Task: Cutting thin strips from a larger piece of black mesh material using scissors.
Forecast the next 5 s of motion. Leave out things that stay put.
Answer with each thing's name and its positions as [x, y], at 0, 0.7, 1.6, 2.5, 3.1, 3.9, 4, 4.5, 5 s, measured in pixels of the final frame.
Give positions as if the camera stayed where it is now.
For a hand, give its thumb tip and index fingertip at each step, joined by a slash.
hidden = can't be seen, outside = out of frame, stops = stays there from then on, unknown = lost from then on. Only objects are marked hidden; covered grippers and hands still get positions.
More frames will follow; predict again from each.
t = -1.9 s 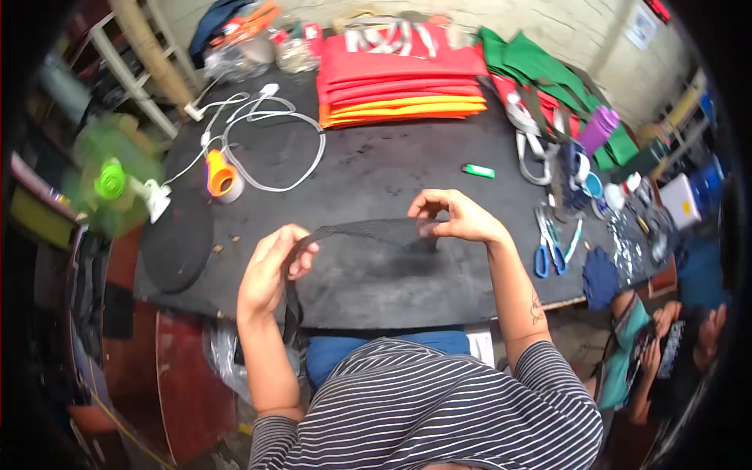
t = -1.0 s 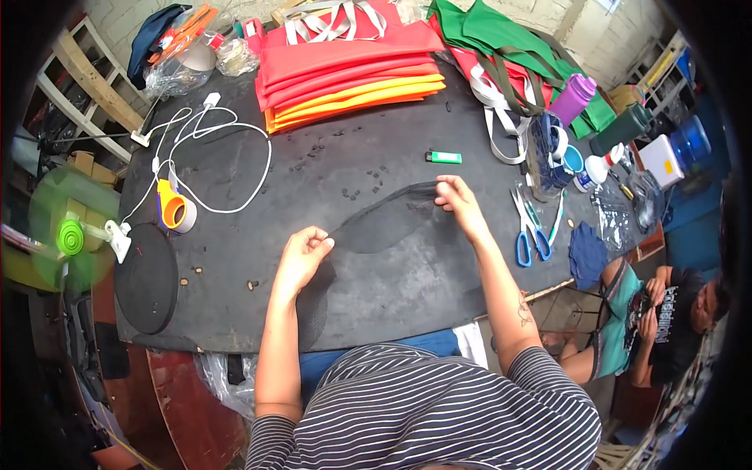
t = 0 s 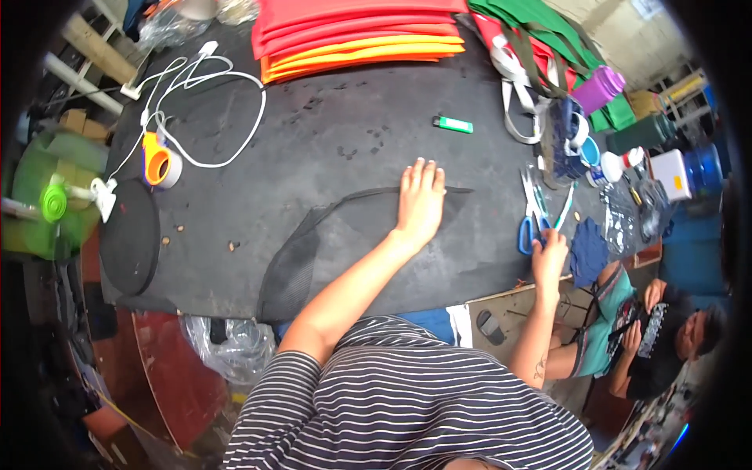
blue-handled scissors: [533, 216] [529, 214] [511, 225] [474, 217] [511, 211] [516, 173] [510, 171] [422, 253] [409, 265]
long black mesh strip: [335, 211] [352, 207] [357, 218] [354, 219] [355, 219] [373, 238] [370, 232] [359, 224] [350, 231]
left hand: [442, 190]/[438, 171] [439, 187]/[442, 182] [460, 161]/[462, 156] [459, 166]/[459, 164] [468, 173]/[468, 168] [361, 254]/[356, 238] [354, 241]/[352, 234] [350, 227]/[350, 226] [353, 224]/[356, 228]
right hand: [537, 243]/[546, 233] [523, 242]/[532, 232] [504, 249]/[510, 233] [457, 235]/[479, 231] [471, 220]/[488, 213] [492, 182]/[503, 178] [493, 182]/[502, 180] [433, 264]/[433, 280] [412, 274]/[417, 287]

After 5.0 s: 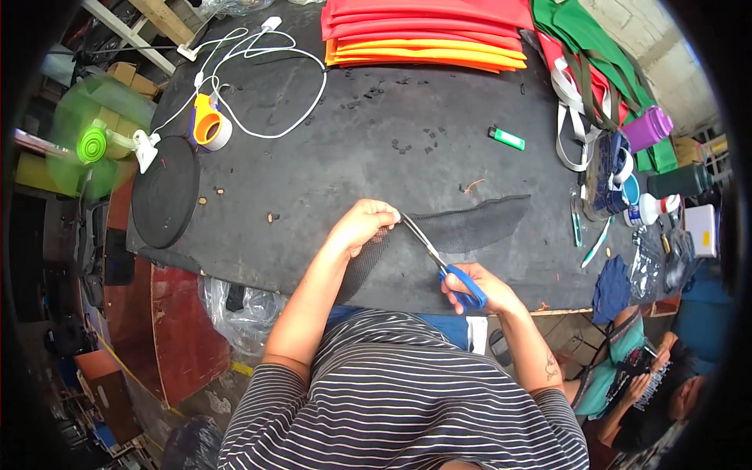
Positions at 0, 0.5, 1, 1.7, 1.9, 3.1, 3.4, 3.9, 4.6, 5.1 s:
blue-handled scissors: [445, 268] [440, 264] [442, 265] [454, 245] [454, 244] [429, 237] [427, 236] [426, 237] [469, 203] [632, 151]
long black mesh strip: [392, 223] [390, 225] [388, 230] [373, 251] [373, 250] [381, 239] [382, 239] [383, 240] [390, 249] [477, 220]
left hand: [396, 217]/[399, 222] [397, 216]/[399, 221] [397, 219]/[400, 222] [393, 206]/[399, 205] [396, 214]/[398, 196] [392, 187]/[394, 186] [395, 191]/[398, 189] [396, 195]/[400, 191] [423, 207]/[424, 197] [416, 264]/[416, 264]
right hand: [446, 277]/[447, 291] [435, 276]/[442, 286] [433, 281]/[449, 290] [446, 257]/[449, 270] [443, 259]/[447, 266] [411, 269]/[447, 253] [411, 269]/[443, 256] [415, 264]/[444, 258] [420, 236]/[441, 210] [593, 149]/[605, 147]

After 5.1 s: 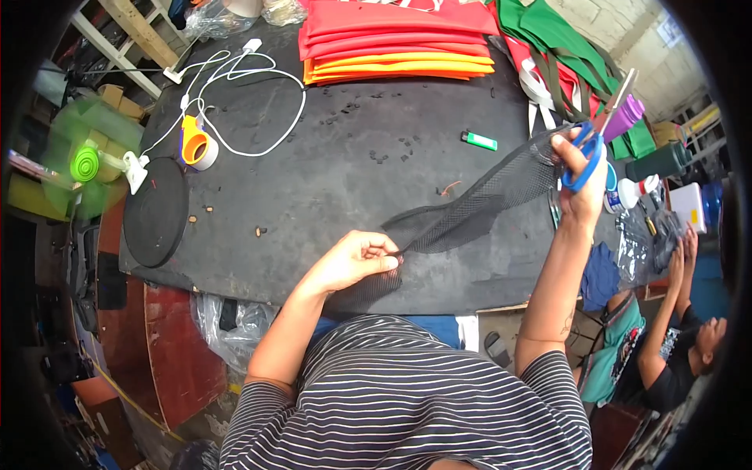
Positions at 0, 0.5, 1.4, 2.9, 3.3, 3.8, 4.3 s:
blue-handled scissors: [597, 135] [561, 188] [416, 259] [412, 260] [447, 219] [603, 166] [610, 196]
long black mesh strip: [452, 217] [402, 222] [366, 247] [363, 257] [366, 265] [442, 235] [445, 238]
left hand: [399, 265]/[400, 265] [381, 217]/[382, 221] [379, 217]/[382, 222] [382, 215]/[381, 222] [400, 219]/[401, 219] [393, 251]/[399, 262] [386, 261]/[385, 258]
right hand: [558, 138]/[571, 135] [539, 197]/[552, 197] [413, 268]/[416, 286] [401, 274]/[412, 284] [406, 251]/[419, 234] [564, 168]/[576, 159] [578, 200]/[587, 187]

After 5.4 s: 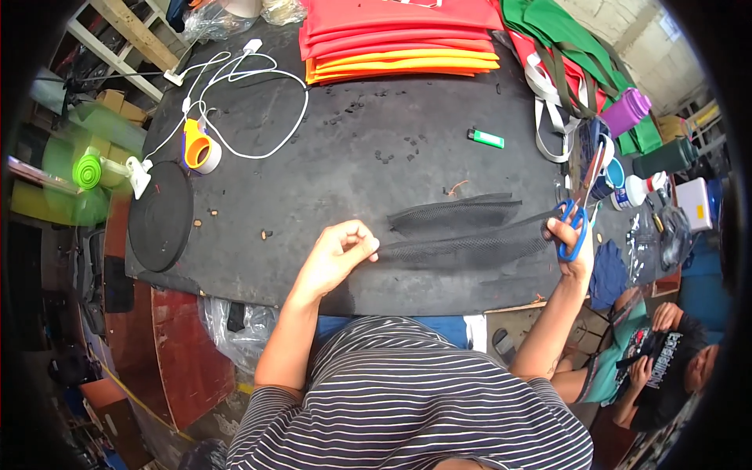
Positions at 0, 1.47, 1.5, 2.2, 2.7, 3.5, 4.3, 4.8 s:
blue-handled scissors: [582, 206] [418, 263] [419, 263] [463, 193] [482, 190] [419, 244] [419, 244] [501, 192]
long black mesh strip: [429, 250] [343, 280] [343, 280] [380, 259] [422, 228] [382, 253] [382, 254] [427, 238]
left hand: [380, 245]/[375, 247] [375, 228]/[376, 228] [375, 228]/[376, 229] [394, 235]/[398, 240] [420, 228]/[418, 217] [385, 197]/[388, 198] [381, 197]/[386, 196] [432, 234]/[427, 215]
right hand: [554, 222]/[560, 209] [412, 281]/[424, 285] [411, 282]/[424, 286] [419, 224]/[437, 205] [441, 211]/[450, 202] [407, 271]/[415, 268] [406, 270]/[419, 269] [460, 204]/[473, 196]

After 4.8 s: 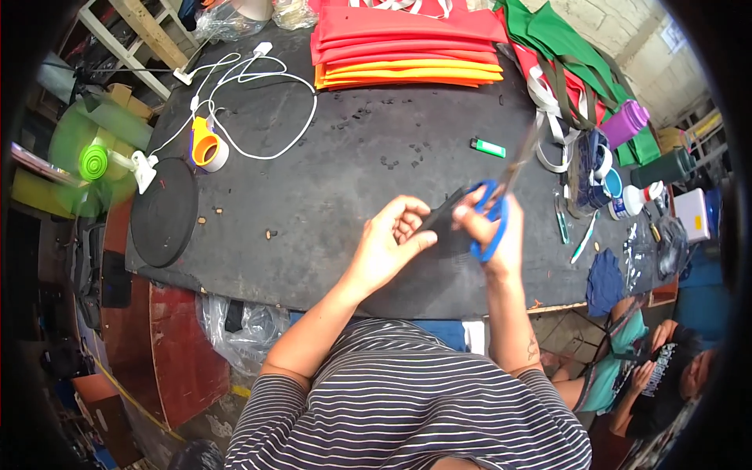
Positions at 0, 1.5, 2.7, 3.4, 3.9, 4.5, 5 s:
blue-handled scissors: [501, 197] [426, 265] [419, 263] [419, 266] [457, 225] [608, 197] [585, 205]
long black mesh strip: [429, 241] [390, 229] [367, 266] [365, 268] [382, 269] [462, 242] [453, 247]
left hand: [433, 237]/[429, 219] [385, 224]/[389, 229] [388, 223]/[391, 230] [387, 225]/[389, 231] [409, 232]/[409, 228] [409, 254]/[414, 267] [408, 255]/[404, 276]
right hand: [461, 209]/[473, 201] [426, 277]/[431, 292] [414, 280]/[419, 286] [409, 285]/[418, 289] [418, 258]/[432, 240] [587, 194]/[590, 175] [572, 217]/[568, 196]

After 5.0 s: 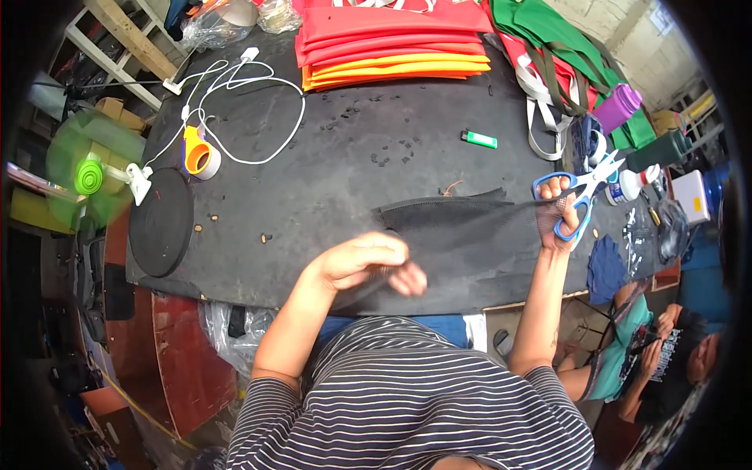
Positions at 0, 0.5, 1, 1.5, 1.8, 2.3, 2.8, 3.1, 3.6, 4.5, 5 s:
blue-handled scissors: [580, 192] [587, 198] [451, 250] [416, 256] [416, 256] [415, 259] [417, 259] [457, 203] [608, 150] [538, 176] [424, 278]
long black mesh strip: [447, 241] [437, 244] [387, 220] [382, 224] [381, 225] [375, 226] [346, 279] [395, 256] [463, 230] [380, 239] [369, 256]
left hand: [400, 252]/[398, 273] [388, 257]/[388, 265] [375, 219]/[372, 217] [378, 220]/[379, 220] [376, 220]/[379, 220] [375, 218]/[374, 224] [377, 220]/[378, 223] [427, 214]/[423, 213] [425, 262]/[436, 271] [379, 223]/[381, 227] [381, 222]/[384, 229]
right hand: [567, 205]/[563, 184] [565, 218]/[570, 192] [451, 266]/[447, 277] [413, 270]/[421, 284] [412, 270]/[420, 280] [410, 277]/[420, 283] [411, 279]/[422, 282] [416, 237]/[431, 217] [579, 141]/[584, 131] [525, 176]/[532, 195] [422, 290]/[424, 304]

